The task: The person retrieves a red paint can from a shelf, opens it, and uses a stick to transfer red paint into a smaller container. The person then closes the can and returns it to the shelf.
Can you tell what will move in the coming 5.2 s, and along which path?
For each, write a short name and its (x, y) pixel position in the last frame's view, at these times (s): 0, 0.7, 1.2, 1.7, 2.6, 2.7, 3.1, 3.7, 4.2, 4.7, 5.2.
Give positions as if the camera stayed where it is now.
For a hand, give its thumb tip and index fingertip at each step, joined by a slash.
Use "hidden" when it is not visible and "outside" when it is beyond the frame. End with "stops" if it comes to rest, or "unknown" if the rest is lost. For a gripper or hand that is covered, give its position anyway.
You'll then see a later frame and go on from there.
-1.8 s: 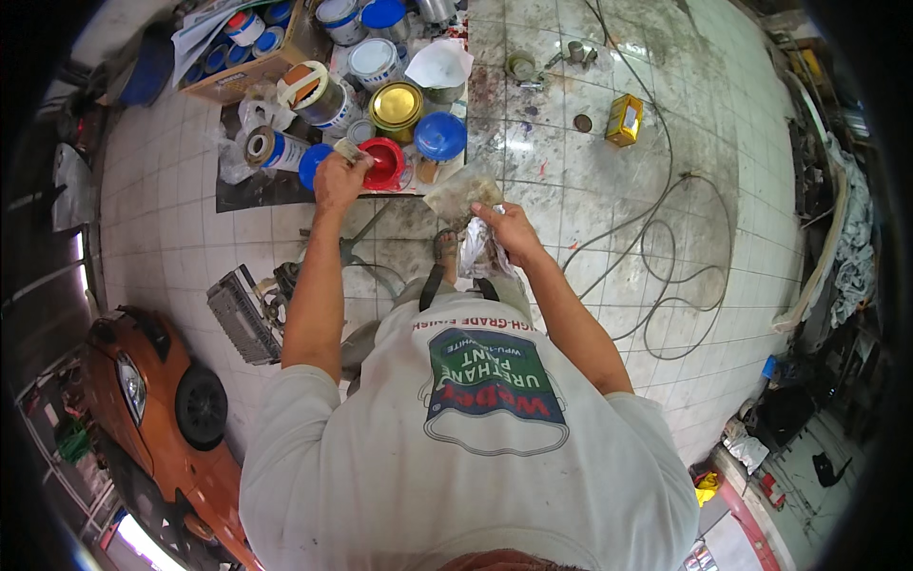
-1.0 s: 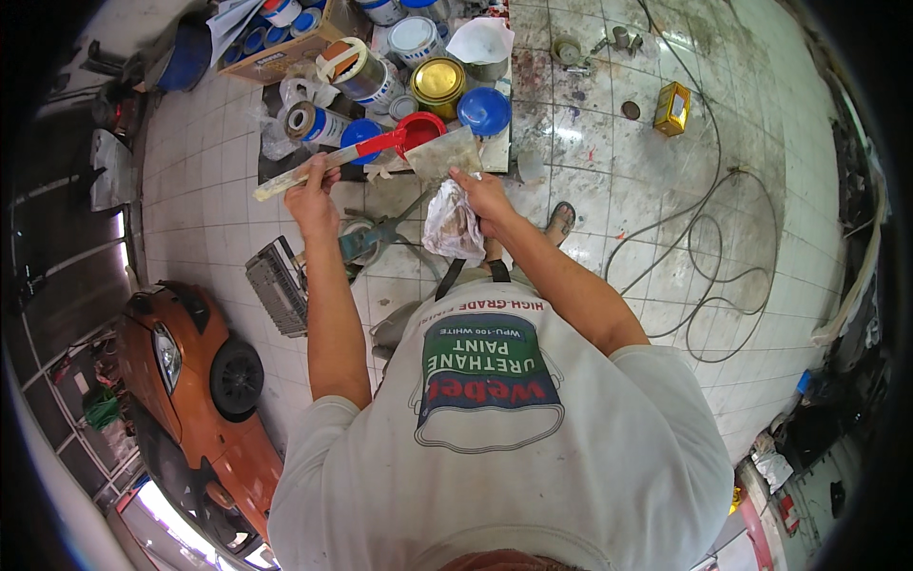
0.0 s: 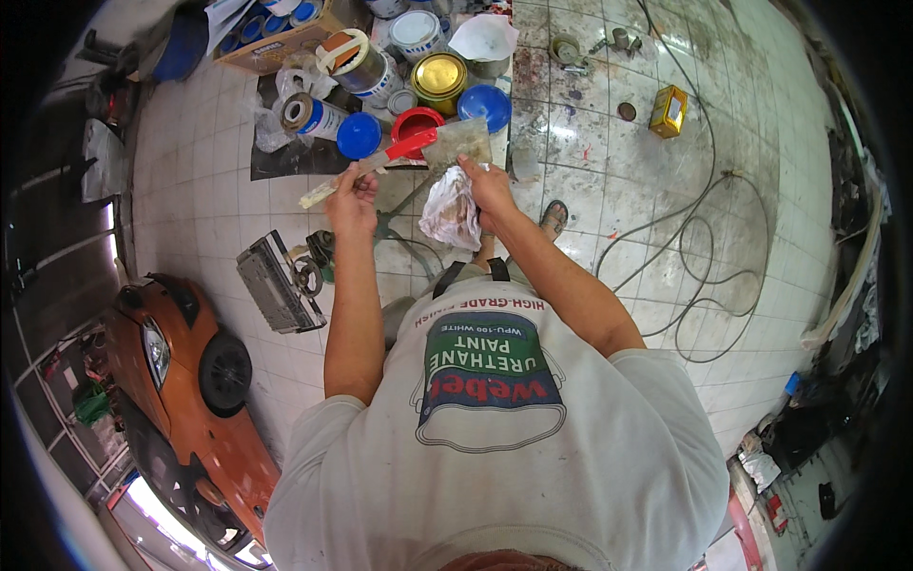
paint stirring stick with red tip: (369, 166) (356, 161) (375, 137) (363, 152) (339, 152) (370, 131) hidden hidden hidden hidden hidden
stained metal test plate with red-painted corner: (458, 144) (478, 149) (517, 160) (514, 166) (535, 164) (542, 163) (597, 218) (656, 401) (607, 504) (577, 534) (541, 550)
crumpled stained white rag: (449, 210) (472, 218) (499, 234) (496, 237) (509, 229) (512, 230) (549, 263) (617, 391) (601, 487) (526, 509) (498, 544)
left hand: (352, 165)/(351, 169) (342, 157)/(345, 159) (373, 128)/(371, 131) (346, 147)/(351, 149) (353, 154)/(347, 142) (380, 129)/(373, 110) (426, 96)/(419, 86) (629, 319)/(626, 311) (621, 494)/(617, 490) (585, 533)/(586, 529) (551, 549)/(551, 547)
right hand: (459, 156)/(455, 162) (484, 163)/(478, 170) (522, 178)/(512, 181) (524, 180)/(511, 189) (539, 178)/(528, 185) (546, 180)/(534, 187) (599, 233)/(582, 226) (650, 408)/(643, 388) (603, 505)/(606, 492) (527, 517)/(525, 509) (502, 549)/(501, 543)

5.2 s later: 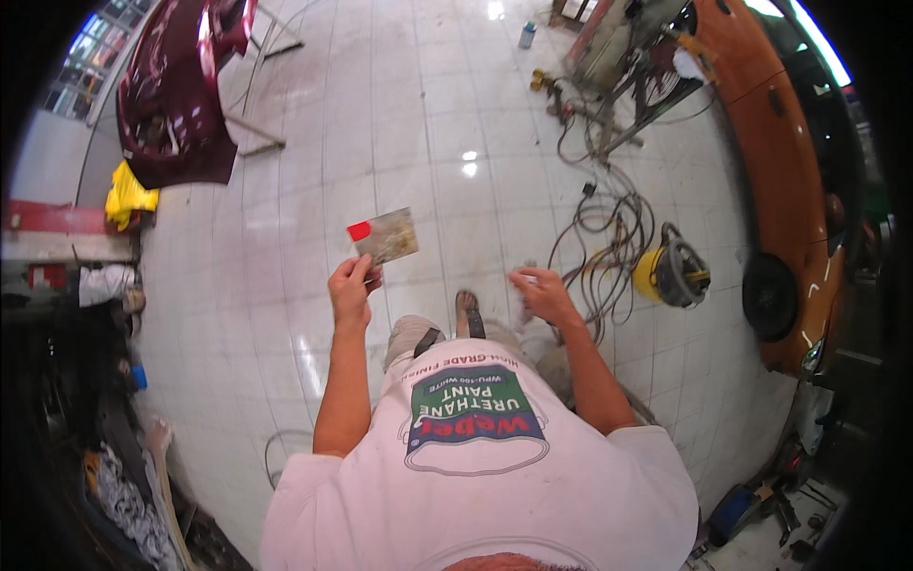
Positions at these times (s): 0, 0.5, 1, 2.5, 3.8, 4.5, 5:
stained metal test plate with red-painted corner: (384, 237) (394, 47) outside outside outside stops
crumpled stained white rag: (526, 301) outside outside outside outside outside outside
left hand: (365, 257)/(368, 261) (346, 72)/(355, 74) outside outside outside outside outside
right hand: (509, 280)/(512, 283) outside outside outside outside stops

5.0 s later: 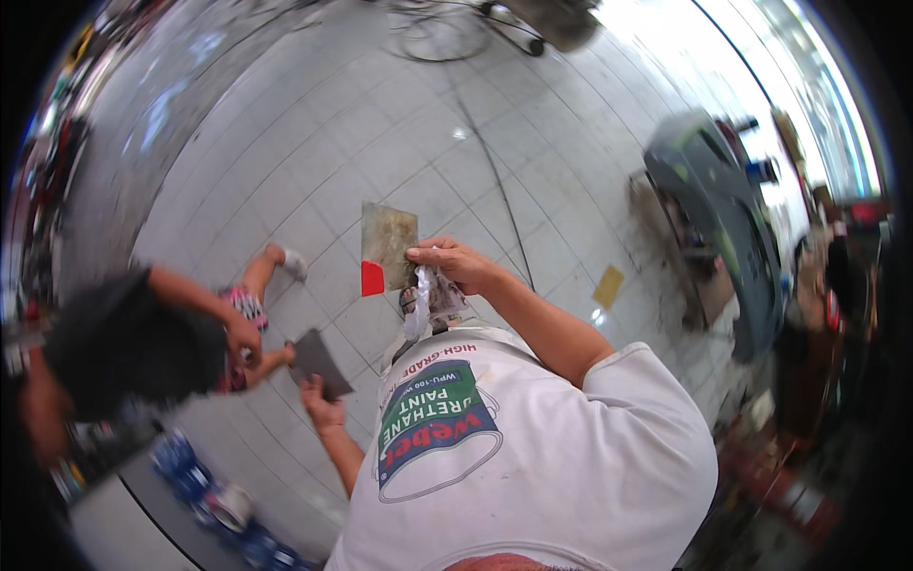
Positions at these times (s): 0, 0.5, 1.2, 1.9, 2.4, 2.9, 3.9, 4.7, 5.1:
stained metal test plate with red-painted corner: (388, 248) (388, 233) (471, 158) (538, 116) (600, 42) (620, 25) (649, 52) (701, 189) (693, 212)
crumpled stained white rag: (425, 300) (384, 323) (446, 216) (522, 158) (597, 77) (617, 55) (627, 68) (677, 164) (673, 185)
plain gray square plate: (320, 364) (349, 314) (418, 206) (469, 67) (570, 17) outside outside (767, 202) (768, 199)
thin beige-gray rectangular sheet: hidden hidden hidden (502, 153) (577, 74) (595, 48) (611, 58) (684, 149) (684, 177)
left hand: (309, 376)/(306, 365) (342, 303)/(353, 289) (410, 200)/(412, 192) (455, 63)/(459, 54) (557, 14)/(557, 7) outside outside (754, 197)/(757, 201) (738, 187)/(746, 192)
right hand: (408, 255)/(403, 266) (409, 245)/(395, 256) (473, 179)/(461, 178) (548, 123)/(544, 136) (607, 45)/(602, 54) (629, 29)/(622, 35) (653, 58)/(647, 63) (695, 193)/(692, 187) (685, 214)/(684, 211)

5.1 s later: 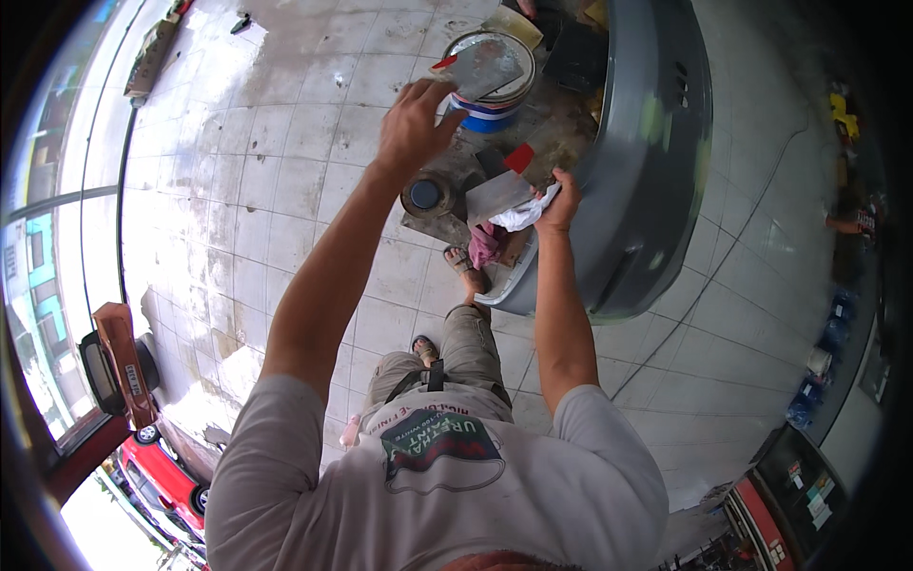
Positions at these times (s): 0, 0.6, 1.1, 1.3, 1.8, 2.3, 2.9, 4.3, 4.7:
stained metal test plate with red-painted corner: (539, 154) (358, 266) (194, 482) (204, 497) (221, 523) (220, 526) (223, 543) (219, 524) (206, 521)
crumpled stained white rag: (525, 211) (387, 345) (219, 492) (213, 496) (221, 510) (208, 509) (211, 519) (202, 481) (197, 479)
plain gray square plate: (481, 69) (350, 94) hidden hidden hidden hidden hidden hidden hidden
left hand: (457, 115)/(450, 93) (310, 394)/(313, 387) (206, 497)/(207, 496) (219, 512)/(218, 512) (220, 532)/(223, 531) (215, 525)/(225, 524) (223, 548)/(223, 539) (216, 525)/(222, 525) (207, 522)/(207, 523)
right hand: (556, 170)/(549, 170) (373, 283)/(381, 297) (199, 481)/(208, 481) (200, 492)/(208, 492) (219, 514)/(222, 514) (218, 523)/(220, 521) (207, 520)/(211, 519) (202, 483)/(202, 479) (210, 481)/(211, 478)

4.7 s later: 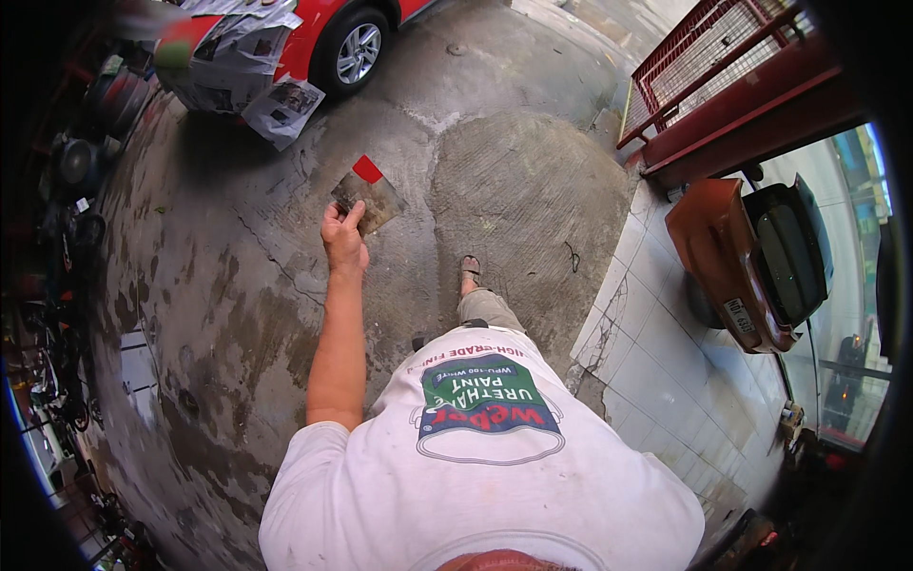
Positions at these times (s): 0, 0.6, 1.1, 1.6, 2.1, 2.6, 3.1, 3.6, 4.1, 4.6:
stained metal test plate with red-painted corner: (367, 194) (371, 50) outside outside outside outside outside outside outside (396, 3)
crumpled stained white rag: (566, 300) (534, 156) (516, 81) (500, 31) (471, 61) (446, 63) (441, 68) (444, 71) (452, 76) (446, 62)
left hand: (360, 203)/(353, 196) (368, 43)/(365, 41) outside outside outside outside outside outside outside outside
right hand: (555, 401)/(560, 409) (533, 137)/(536, 149) (479, 177)/(486, 192) (505, 23)/(504, 32) (479, 56)/(477, 63) (457, 61)/(452, 68) (452, 66)/(447, 72) (453, 69)/(449, 75) (462, 73)/(459, 78) (454, 61)/(451, 67)

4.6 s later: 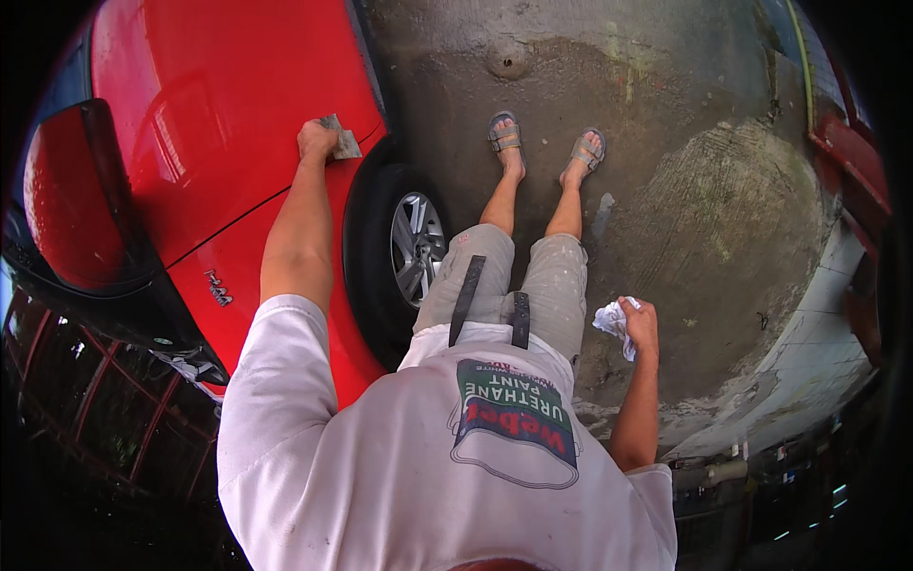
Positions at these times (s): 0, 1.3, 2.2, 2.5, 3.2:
stained metal test plate with red-painted corner: (341, 137) (352, 131) (354, 131) (360, 127) (649, 180)
crumpled stained white rag: (615, 324) (607, 333) (606, 327) (610, 331) (610, 343)
left hand: (330, 134)/(324, 126) (342, 123)/(338, 120) (344, 124)/(341, 120) (350, 126)/(345, 123) (636, 167)/(645, 157)
right hand: (621, 299)/(621, 311) (611, 311)/(612, 324) (612, 308)/(613, 321) (613, 309)/(613, 322) (626, 328)/(618, 330)

